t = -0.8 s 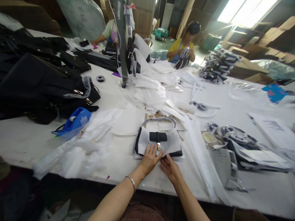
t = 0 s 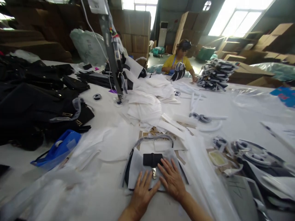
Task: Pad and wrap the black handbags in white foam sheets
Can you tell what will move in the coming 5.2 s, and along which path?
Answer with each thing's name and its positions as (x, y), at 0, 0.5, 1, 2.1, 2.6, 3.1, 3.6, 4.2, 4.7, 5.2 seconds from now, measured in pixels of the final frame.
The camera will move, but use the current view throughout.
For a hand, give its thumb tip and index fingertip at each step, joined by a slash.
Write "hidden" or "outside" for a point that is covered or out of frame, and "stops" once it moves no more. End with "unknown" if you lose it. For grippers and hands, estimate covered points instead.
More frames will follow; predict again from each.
rectangular white foam pad: (185, 120) (185, 120) (181, 121) (147, 179) (149, 180) (152, 181) (152, 182) (153, 182) (151, 179) (148, 180)
right hand: (161, 179)/(157, 167) (167, 162)/(162, 155) (184, 123)/(185, 122) (153, 184)/(147, 175) (154, 187)/(147, 177) (156, 188)/(150, 176) (156, 194)/(152, 177) (167, 199)/(168, 196) (166, 181)/(163, 182) (158, 178)/(161, 177)

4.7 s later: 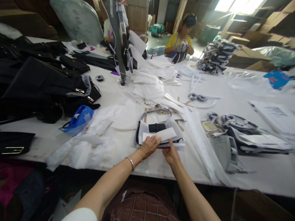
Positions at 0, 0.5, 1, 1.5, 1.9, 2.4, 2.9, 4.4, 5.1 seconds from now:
black handbag with foam-covered flap: (158, 132) (157, 132) (155, 134) (155, 132) (155, 133) (155, 133) (154, 133) (160, 127) (156, 125)
foam-wrapped strap roll: (165, 145) (165, 146) (161, 149) (158, 147) (155, 148) (158, 146) (157, 147) (164, 136) (160, 131)
rectangular white foam pad: (159, 136) (158, 137) (155, 138) (154, 136) (154, 137) (154, 137) (154, 137) (155, 127) (148, 125)
left hand: (156, 144)/(161, 139) (155, 146)/(160, 140) (155, 142)/(158, 138) (153, 141)/(157, 136) (153, 144)/(157, 137) (153, 143)/(157, 139) (155, 144)/(158, 139) (153, 133)/(161, 128) (149, 133)/(154, 124)
right hand: (169, 139)/(166, 141) (163, 137)/(165, 138) (161, 139)/(161, 141) (159, 148)/(160, 144) (157, 147)/(159, 149) (156, 147)/(159, 147) (159, 141)/(158, 143) (207, 129)/(207, 125) (196, 133)/(195, 132)

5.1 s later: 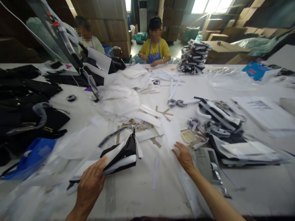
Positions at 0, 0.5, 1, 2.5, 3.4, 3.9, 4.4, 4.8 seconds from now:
black handbag with foam-covered flap: (113, 157) (101, 162) (88, 165) (88, 151) (83, 156) (87, 153) (112, 170) (121, 169)
foam-wrapped strap roll: (118, 165) (105, 169) (92, 174) (90, 159) (86, 162) (90, 160) (120, 188) (127, 191)
rectangular white foam pad: (99, 161) (85, 169) (74, 171) (76, 155) (69, 160) (74, 159) (109, 171) (121, 174)
long thin translucent foam strip: (177, 153) (164, 160) (145, 188) (136, 187) (135, 184) (125, 183) (137, 165) (145, 153)
left hand: (103, 170)/(107, 158) (89, 177)/(92, 164) (76, 181)/(78, 169) (76, 167)/(76, 155) (71, 170)/(71, 158) (75, 169)/(76, 157) (105, 182)/(111, 174) (119, 183)/(125, 176)
right hand: (174, 149)/(174, 148) (154, 160)/(153, 156) (147, 181)/(147, 170) (139, 191)/(140, 196) (135, 171)/(136, 160) (122, 172)/(121, 169) unknown

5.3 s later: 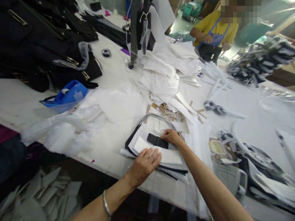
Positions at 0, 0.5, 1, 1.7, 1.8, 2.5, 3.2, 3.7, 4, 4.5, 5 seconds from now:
black handbag with foam-covered flap: (156, 147) (158, 148) (160, 142) stops
long thin translucent foam strip: (160, 131) (174, 131) (168, 130) (170, 144) (170, 144) (171, 145) (170, 147) (161, 178) (165, 182) (170, 164) (172, 148)
left hand: (156, 161)/(161, 155) (155, 164)/(160, 158) (156, 157)/(162, 152) (163, 158)/(164, 153) (163, 157)/(164, 153) (160, 163)/(167, 161) (161, 165)/(168, 162) (161, 164)/(168, 163) (161, 166)/(168, 163) stops
right hand: (162, 138)/(165, 137) (170, 138)/(171, 132) (167, 131)/(169, 132) (170, 158)/(165, 154) (170, 158)/(165, 155) (170, 189)/(164, 182) (164, 193)/(161, 193) (159, 187)/(162, 192) (164, 186)/(169, 185) (173, 162)/(173, 165) (170, 151)/(171, 140)

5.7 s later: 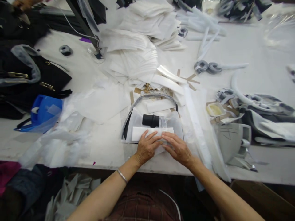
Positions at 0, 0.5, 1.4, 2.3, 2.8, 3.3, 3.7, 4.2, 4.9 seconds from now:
grey tape dispenser: (234, 141) (234, 141) (234, 141) (234, 141) (234, 141) (235, 143) (227, 123) (222, 114) (219, 116)
right hand: (165, 146)/(161, 135) (167, 153)/(162, 152) (163, 135)/(163, 137) (164, 126)/(165, 128) (277, 162)/(267, 160) (238, 160)/(239, 156) (231, 138)/(233, 132) (229, 123)/(226, 124) (229, 138)/(230, 141)

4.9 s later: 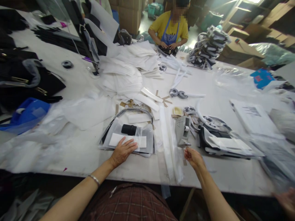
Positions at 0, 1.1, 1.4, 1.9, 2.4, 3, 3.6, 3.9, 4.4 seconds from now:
rectangular white foam pad: (128, 141) (129, 143) (130, 142) (128, 141) (127, 143) (128, 143) (127, 142) (128, 145) (128, 147)
small piece of clear tape: (185, 149) (135, 135) (139, 133) (128, 142) hidden hidden hidden hidden hidden
left hand: (132, 149)/(138, 147) (132, 151)/(138, 149) (132, 151)/(138, 149) (133, 151)/(137, 148) (112, 148)/(119, 145) (112, 147)/(115, 145) (112, 146)/(114, 146) (111, 146)/(116, 143) (111, 145)/(117, 144)
right hand: (187, 148)/(189, 150) (138, 142)/(138, 137) (139, 132)/(142, 127) (127, 143)/(128, 144) (127, 146)/(128, 145) (119, 150)/(117, 143) (141, 139)/(143, 134) (145, 143)/(145, 139) (145, 149)/(144, 144)

